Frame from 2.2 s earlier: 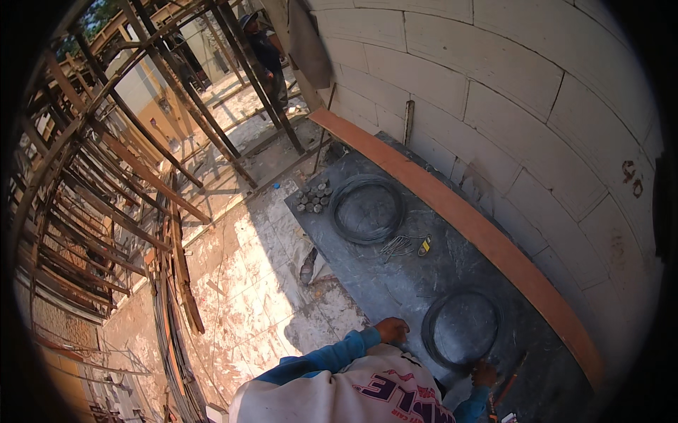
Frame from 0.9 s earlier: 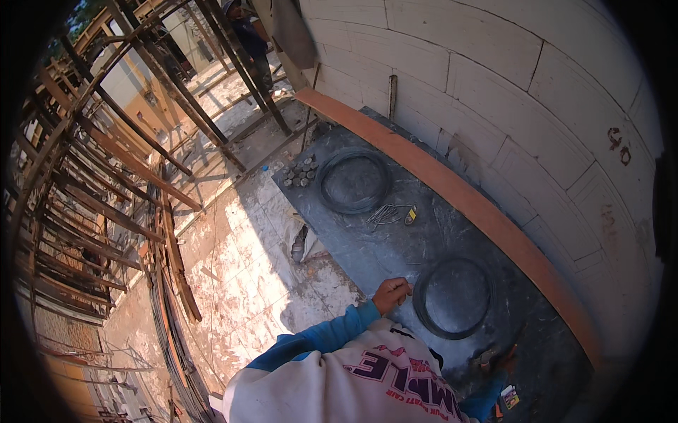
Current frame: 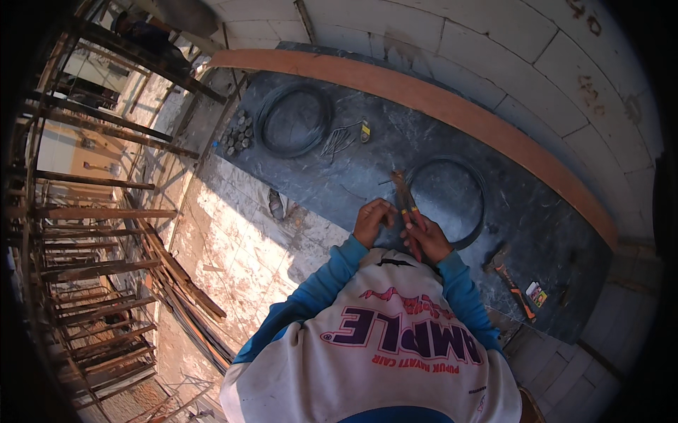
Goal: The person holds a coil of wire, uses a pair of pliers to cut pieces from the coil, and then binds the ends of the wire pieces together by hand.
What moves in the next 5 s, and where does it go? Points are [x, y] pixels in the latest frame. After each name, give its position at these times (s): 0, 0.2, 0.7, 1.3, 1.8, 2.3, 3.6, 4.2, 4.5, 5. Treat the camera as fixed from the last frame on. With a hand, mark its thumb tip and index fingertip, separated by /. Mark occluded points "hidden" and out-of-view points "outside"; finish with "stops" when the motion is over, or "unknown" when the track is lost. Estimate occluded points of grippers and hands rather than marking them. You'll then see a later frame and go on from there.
red-handled pliers: [408, 209] [404, 208] [404, 207] [404, 210] [408, 205] [400, 203] [376, 198] [420, 184] [411, 184] [443, 220]
left hand: [385, 203]/[394, 211] [385, 206]/[393, 214] [387, 211]/[395, 218] [386, 212]/[393, 220] [375, 191]/[383, 189] [367, 143]/[377, 142] [361, 140]/[365, 141] [355, 156]/[357, 153] [402, 187]/[404, 178] [397, 200]/[401, 200]
right hand: [409, 224]/[406, 216] [406, 223]/[403, 215] [407, 223]/[404, 222] [406, 222]/[402, 222] [408, 221]/[407, 227] [399, 218]/[405, 218] [372, 214]/[380, 215] [412, 204]/[420, 208] [409, 206]/[417, 209] [439, 231]/[439, 228]

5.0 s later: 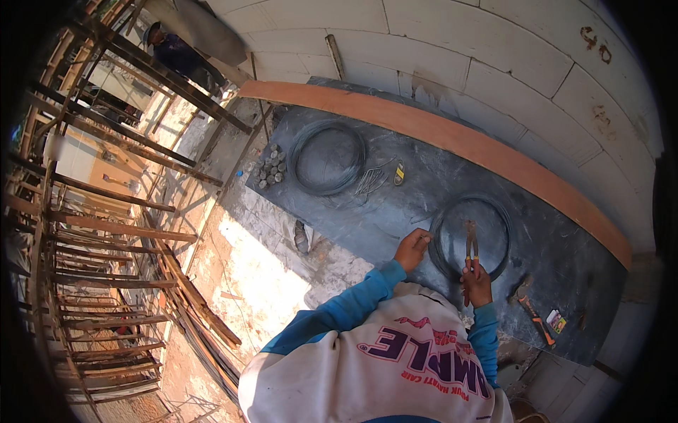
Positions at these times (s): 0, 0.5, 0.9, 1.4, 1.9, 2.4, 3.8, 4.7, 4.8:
coil of dark wire: [469, 239] [469, 239] [469, 239] [469, 239] [469, 239] [467, 238] [490, 261] [486, 265] [490, 267]
red-handled pliers: [471, 256] [546, 275] [552, 264] stops
short piece of tie wire: [430, 237] [444, 245] [470, 262] [479, 264] [483, 260] hidden hidden hidden hidden
left hand: [429, 239]/[432, 238] [440, 245]/[445, 247] [466, 262]/[467, 266] [470, 270]/[470, 274] [468, 257]/[460, 244] [441, 210]/[439, 190] [490, 258]/[494, 238] [466, 250]/[472, 236] [472, 252]/[475, 240]
right hand: [467, 267]/[467, 264] [541, 272]/[548, 267] [496, 261]/[488, 258] [495, 255]/[486, 255] [494, 252]/[484, 256] [479, 269]/[472, 272] [493, 287]/[488, 283] [521, 257]/[515, 255] [528, 257]/[522, 255]

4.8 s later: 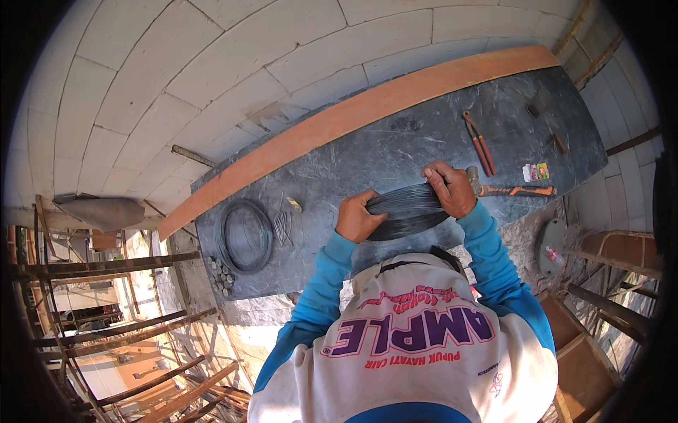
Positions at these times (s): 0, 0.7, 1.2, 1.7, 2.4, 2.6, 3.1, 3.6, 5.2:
coil of dark wire: [407, 210] [398, 188] [398, 187] [403, 189] [415, 179] [418, 179] [421, 179] [422, 181] [391, 193]
left hand: [385, 213]/[378, 201] [396, 189]/[389, 171] [403, 182]/[393, 167] [399, 180]/[394, 183] [409, 166]/[401, 174] [412, 168]/[403, 173] [418, 181]/[412, 177] [417, 185]/[413, 174] [359, 210]/[358, 205]
right hand: [428, 172]/[426, 173] [403, 164]/[409, 166] [407, 149]/[410, 151] [425, 139]/[426, 143] [473, 151]/[470, 139] [441, 195]/[437, 182] [423, 184]/[418, 171] [418, 188]/[413, 194] [449, 170]/[446, 167]

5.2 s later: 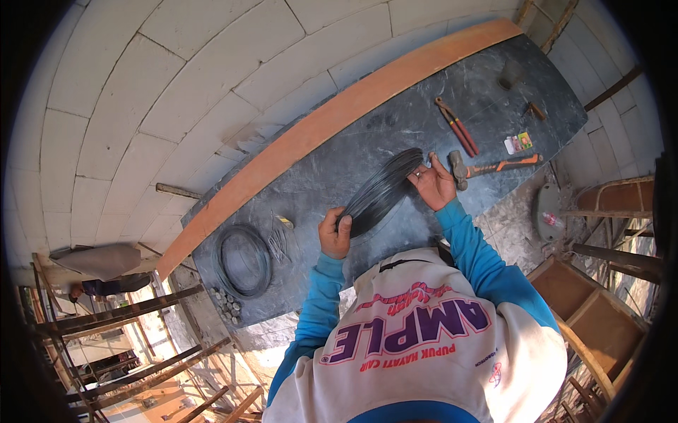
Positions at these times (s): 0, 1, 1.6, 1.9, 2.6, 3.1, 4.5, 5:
coil of dark wire: [379, 192] [379, 166] [395, 172] [392, 163] [393, 168] [395, 173] [399, 179] [390, 175]
short piece of tie wire: hidden hidden hidden hidden [401, 185] [409, 185] [422, 191] [395, 196]
left hand: [350, 216]/[349, 211] [363, 166]/[382, 168] [395, 178]/[405, 173] [382, 181]/[392, 191] [393, 184]/[396, 187] [404, 186]/[403, 174] [418, 195]/[417, 181] [384, 185]/[396, 194]
right hand: [433, 159]/[428, 157] [375, 162]/[368, 163] [397, 164]/[391, 165] [405, 168]/[398, 169] [409, 185]/[406, 180] [416, 183]/[412, 179] [424, 187]/[420, 194] [398, 196]/[398, 197]

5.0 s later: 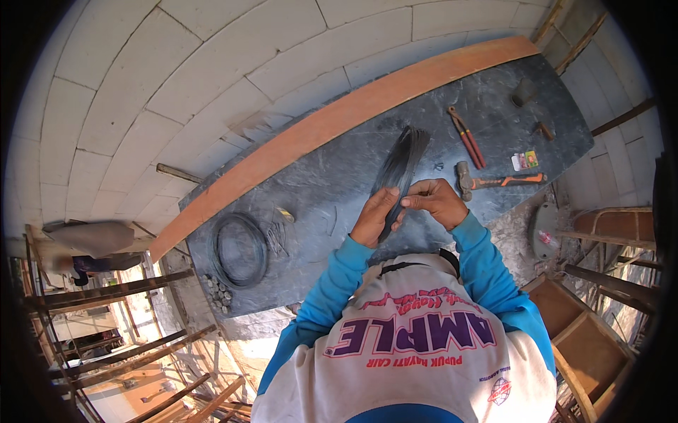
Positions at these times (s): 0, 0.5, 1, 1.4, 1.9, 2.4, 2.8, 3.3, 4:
coil of dark wire: [399, 180] [391, 174] [398, 174] [390, 173] [387, 170] [397, 169] stops
short piece of tie wire: [403, 201] [384, 197] [397, 196] [383, 176] [378, 175] [392, 177] [399, 176] [388, 177] hidden
left hand: [394, 189]/[404, 199] [373, 188]/[385, 202] [387, 190]/[393, 204] [369, 170]/[384, 177] [366, 163]/[382, 169] [382, 171]/[391, 188] [377, 167]/[387, 183] [380, 169]/[390, 183] [380, 169]/[391, 180]
right hand: [406, 201]/[405, 202] [391, 198]/[393, 197] [407, 201]/[405, 196] [392, 185]/[391, 177] [386, 176]/[386, 170] [397, 175]/[396, 181] [405, 175]/[408, 169] [394, 179]/[396, 173] [430, 162]/[432, 163]

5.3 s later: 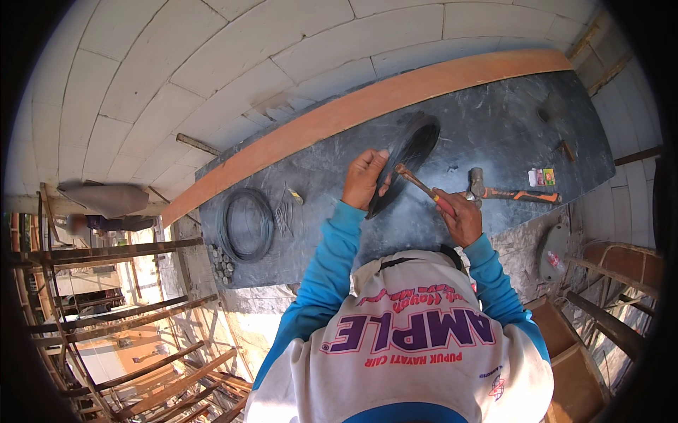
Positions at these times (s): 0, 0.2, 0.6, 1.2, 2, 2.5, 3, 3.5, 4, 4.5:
coil of dark wire: [404, 164] [403, 164] [407, 165] [391, 160] [401, 158] [402, 161] [390, 158] [396, 160] [401, 161] [398, 169]
red-handled pliers: [429, 192] [429, 192] [429, 197] [389, 195] [406, 211] [408, 213] [384, 200] [402, 197] [404, 207] [402, 203]
left hand: [385, 153]/[386, 165] [386, 154]/[388, 167] [393, 157]/[396, 170] [372, 138]/[373, 153] [389, 151]/[390, 164] [387, 153]/[389, 167] [369, 140]/[371, 153] [380, 145]/[382, 158] [385, 152]/[386, 165] [382, 154]/[382, 165]
right hand: [443, 209]/[440, 190] [448, 207]/[442, 187] [440, 214]/[444, 206] [390, 221]/[403, 209] [412, 235]/[417, 228] [427, 217]/[413, 227] [390, 217]/[395, 207] [431, 209]/[418, 203] [410, 231]/[415, 217] [415, 221]/[422, 204]

